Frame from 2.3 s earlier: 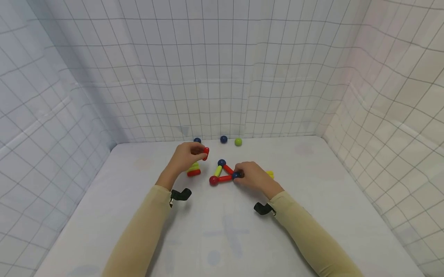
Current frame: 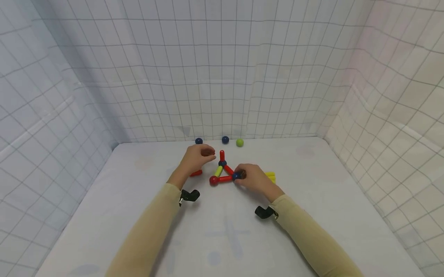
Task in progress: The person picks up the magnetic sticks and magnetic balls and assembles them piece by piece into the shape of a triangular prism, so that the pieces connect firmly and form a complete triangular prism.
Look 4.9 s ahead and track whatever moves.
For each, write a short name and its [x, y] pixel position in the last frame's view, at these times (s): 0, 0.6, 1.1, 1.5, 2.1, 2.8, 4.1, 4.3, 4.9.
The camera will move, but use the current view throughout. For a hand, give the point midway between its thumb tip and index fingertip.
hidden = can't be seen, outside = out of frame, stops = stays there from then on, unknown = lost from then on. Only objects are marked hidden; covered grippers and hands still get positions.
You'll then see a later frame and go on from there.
short red magnetic stick: [196, 173] [196, 173] [196, 173] [196, 173] [197, 173] [198, 176] [229, 162] [233, 165] [235, 169]
left hand: [208, 155] [189, 165] [187, 165] [188, 169] [190, 174] [191, 176] [223, 161] [225, 164] [229, 169]

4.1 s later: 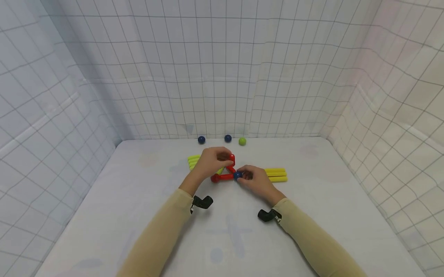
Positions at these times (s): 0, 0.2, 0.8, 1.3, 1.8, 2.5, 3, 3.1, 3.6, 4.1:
short red magnetic stick: [232, 160] [235, 163] [238, 167] stops
left hand: [225, 159] [228, 162] [231, 167] [232, 168] [231, 167] [201, 149] [190, 158] [190, 161] [191, 167] [192, 169]

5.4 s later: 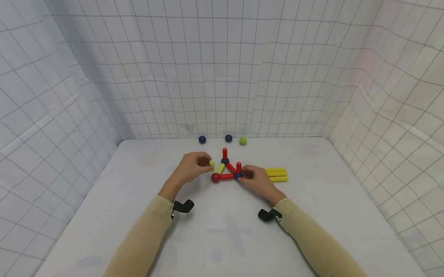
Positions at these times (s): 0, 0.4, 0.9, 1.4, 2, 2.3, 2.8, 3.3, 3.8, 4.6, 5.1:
dark blue magnetic ball: [202, 139] [202, 139] [202, 139] [202, 139] [202, 139] [202, 139] [203, 140] [204, 144] [207, 142] [223, 140] [225, 142]
left hand: [206, 165] [208, 168] [208, 168] [205, 165] [196, 141] [193, 137] [194, 137] [199, 143] [201, 142] [218, 140] [218, 142]

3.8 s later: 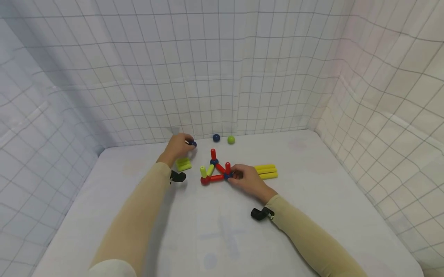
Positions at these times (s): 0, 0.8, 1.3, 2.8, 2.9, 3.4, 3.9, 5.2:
dark blue magnetic ball: [193, 144] [209, 141] [211, 143] stops
left hand: [188, 144] [204, 141] [205, 143] [196, 177] stops
right hand: [221, 177] [221, 177] [221, 176] [220, 177] [220, 177] [226, 159] [225, 134] [223, 140]

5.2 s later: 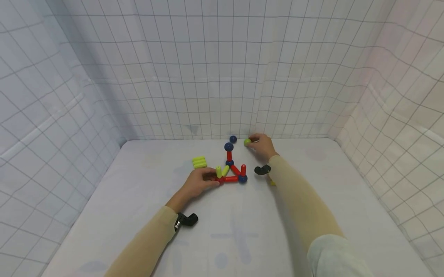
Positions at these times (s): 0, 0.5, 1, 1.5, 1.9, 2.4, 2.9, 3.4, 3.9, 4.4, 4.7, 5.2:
lime green magnetic ball: [248, 142] [245, 136] [238, 138] [223, 154] [219, 161] stops
right hand: [240, 142] [238, 137] [232, 138] [217, 154] [212, 161] [211, 163] [222, 141] [229, 128] [226, 130] [226, 133] [226, 136] [225, 140]

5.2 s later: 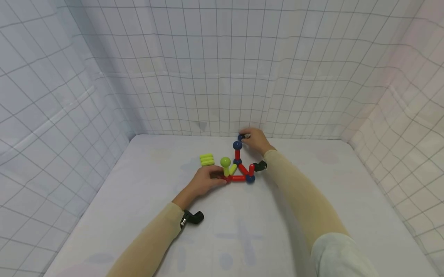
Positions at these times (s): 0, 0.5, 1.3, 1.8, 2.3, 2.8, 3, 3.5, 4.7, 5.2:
dark blue magnetic ball: [241, 138] [243, 139] [244, 130] [250, 137] [253, 152] [253, 160] stops
right hand: [233, 138] [234, 139] [238, 130] [244, 137] [246, 152] [245, 160] [245, 162] [245, 162] [251, 157] [280, 155]

